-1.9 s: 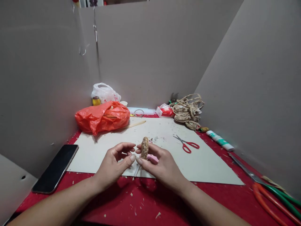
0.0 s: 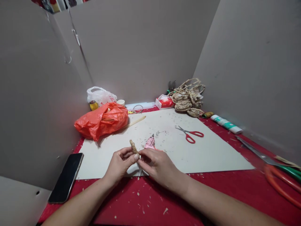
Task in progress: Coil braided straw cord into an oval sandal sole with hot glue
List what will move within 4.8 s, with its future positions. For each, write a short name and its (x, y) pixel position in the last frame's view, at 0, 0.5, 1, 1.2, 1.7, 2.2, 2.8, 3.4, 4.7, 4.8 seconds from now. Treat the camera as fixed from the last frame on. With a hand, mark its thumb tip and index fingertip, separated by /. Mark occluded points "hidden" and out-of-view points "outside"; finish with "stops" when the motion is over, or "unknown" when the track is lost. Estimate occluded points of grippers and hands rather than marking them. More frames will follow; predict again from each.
oval braided straw sole: (134, 149) (129, 153) (139, 164) (141, 164) (142, 160) (144, 158) (164, 155) (167, 148) (161, 128) (162, 128)
left hand: (140, 156)/(140, 151) (124, 148)/(139, 154) (133, 157)/(148, 163) (135, 159)/(151, 167) (136, 157)/(150, 164) (141, 155)/(151, 161) (141, 154)/(144, 153) (167, 149)/(163, 153) (160, 124)/(160, 130) (162, 125)/(161, 132)
right hand: (140, 160)/(138, 161) (144, 144)/(144, 149) (142, 150)/(142, 159) (142, 151)/(143, 160) (144, 148)/(141, 159) (146, 145)/(134, 140) (164, 128)/(154, 142) (170, 126)/(155, 135) (167, 120)/(155, 122) (167, 119)/(155, 121)

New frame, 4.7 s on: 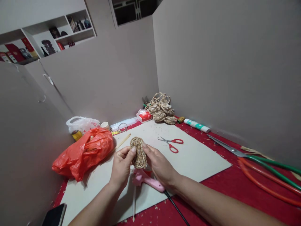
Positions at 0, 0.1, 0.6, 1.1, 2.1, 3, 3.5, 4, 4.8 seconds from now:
oval braided straw sole: (139, 153) (141, 153) (141, 155) (140, 157) (138, 149) (130, 152) (140, 157) (142, 156) (134, 148)
left hand: (136, 149)/(140, 154) (139, 150)/(141, 156) (133, 149)/(133, 152) (134, 150)/(132, 154) (137, 150)/(138, 148) (126, 148)/(138, 151) (136, 150)/(145, 158) (140, 153)/(151, 161) (134, 149)/(140, 155)
right hand: (142, 144)/(133, 147) (142, 142)/(133, 146) (141, 143)/(133, 149) (141, 145)/(133, 154) (139, 156)/(133, 141) (142, 140)/(142, 139) (139, 144)/(135, 151) (140, 144)/(135, 142) (138, 149)/(139, 159)

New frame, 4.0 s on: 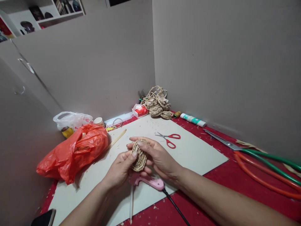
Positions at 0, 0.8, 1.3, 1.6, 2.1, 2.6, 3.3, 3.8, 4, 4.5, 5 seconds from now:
oval braided straw sole: (140, 156) (130, 147) (131, 149) (131, 150) (133, 145) (129, 156) (133, 157) (135, 155) (131, 153) (132, 150) (135, 151)
left hand: (137, 152)/(149, 161) (130, 147)/(137, 154) (129, 148)/(132, 155) (129, 149)/(133, 153) (132, 149)/(135, 161) (126, 145)/(127, 144) (129, 147)/(130, 150) (129, 146)/(133, 150) (129, 146)/(132, 150) (129, 146)/(131, 144) (136, 152)/(136, 146)
right hand: (138, 142)/(131, 140) (135, 148)/(136, 158) (134, 151)/(138, 163) (135, 151)/(140, 164) (137, 145)/(139, 156) (130, 157)/(132, 165) (129, 157)/(132, 165) (129, 158)/(134, 164) (129, 157)/(132, 162) (131, 161)/(132, 142) (136, 158)/(133, 145)

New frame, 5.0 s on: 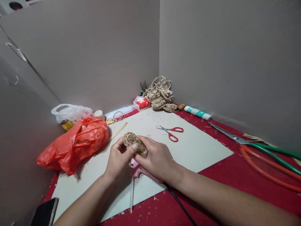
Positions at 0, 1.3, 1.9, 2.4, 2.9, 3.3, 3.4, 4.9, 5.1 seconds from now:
oval braided straw sole: (136, 144) (134, 147) (132, 149) (133, 150) (133, 149) (131, 142) (133, 138) (122, 135) (119, 135)
left hand: (137, 145)/(137, 139) (137, 145)/(136, 140) (137, 147)/(134, 152) (139, 149)/(134, 156) (137, 146)/(134, 151) (131, 140)/(133, 140) (129, 139)/(132, 136) (122, 136)/(122, 132) (122, 137)/(118, 130)
right hand: (137, 151)/(134, 138) (137, 154)/(133, 143) (135, 157)/(134, 147) (137, 157)/(134, 151) (136, 156)/(131, 144) (136, 152)/(131, 139) (135, 147)/(132, 135) (135, 140)/(139, 147) (143, 131)/(144, 131)

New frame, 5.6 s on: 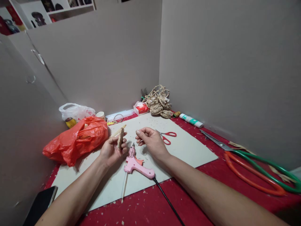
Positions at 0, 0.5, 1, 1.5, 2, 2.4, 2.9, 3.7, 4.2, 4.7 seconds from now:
oval braided straw sole: (121, 138) (126, 146) (122, 145) (119, 152) hidden hidden hidden (122, 152) (124, 154) (127, 153)
pink hot glue gun: (135, 166) (135, 166) (135, 166) (135, 166) (135, 166) (135, 166) (135, 166) (142, 162) (188, 137) (190, 138)
left hand: (120, 139)/(126, 134) (121, 133)/(134, 141) (123, 139)/(121, 139) (118, 137)/(119, 134) (127, 140)/(131, 141) (130, 145)/(132, 144) (122, 140)/(124, 140) (122, 145)/(120, 144) (123, 146)/(121, 148) (126, 143)/(124, 141)
right hand: (135, 131)/(138, 135) (133, 135)/(131, 135) (135, 135)/(135, 131) (133, 137)/(132, 133) (130, 140)/(129, 132) (130, 142)/(125, 136) (125, 153)/(121, 141) (150, 171)/(149, 167) (191, 145)/(192, 137) (179, 141)/(179, 137)

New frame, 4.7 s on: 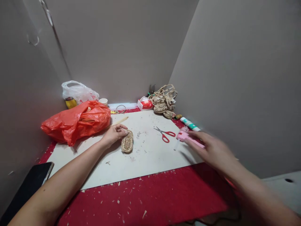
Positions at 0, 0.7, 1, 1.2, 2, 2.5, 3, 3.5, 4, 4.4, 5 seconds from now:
oval braided straw sole: (127, 142) (125, 135) (124, 133) (119, 129) (123, 138) (123, 141) (122, 141) (124, 135) (163, 122) (164, 121) (167, 118)
left hand: (129, 133)/(126, 131) (131, 130)/(129, 132) (129, 128)/(128, 130) (125, 127)/(124, 127) (130, 133)/(127, 130) (127, 134)/(129, 133) (127, 134)/(129, 133) (125, 126)/(123, 126) (126, 131)/(127, 131) (127, 132)/(124, 136) (124, 127)/(124, 125)
right hand: (182, 139)/(181, 136) (124, 134)/(125, 140) (126, 135)/(127, 141) (133, 130)/(133, 135) (173, 107)/(174, 104) (163, 91)/(165, 89) unknown

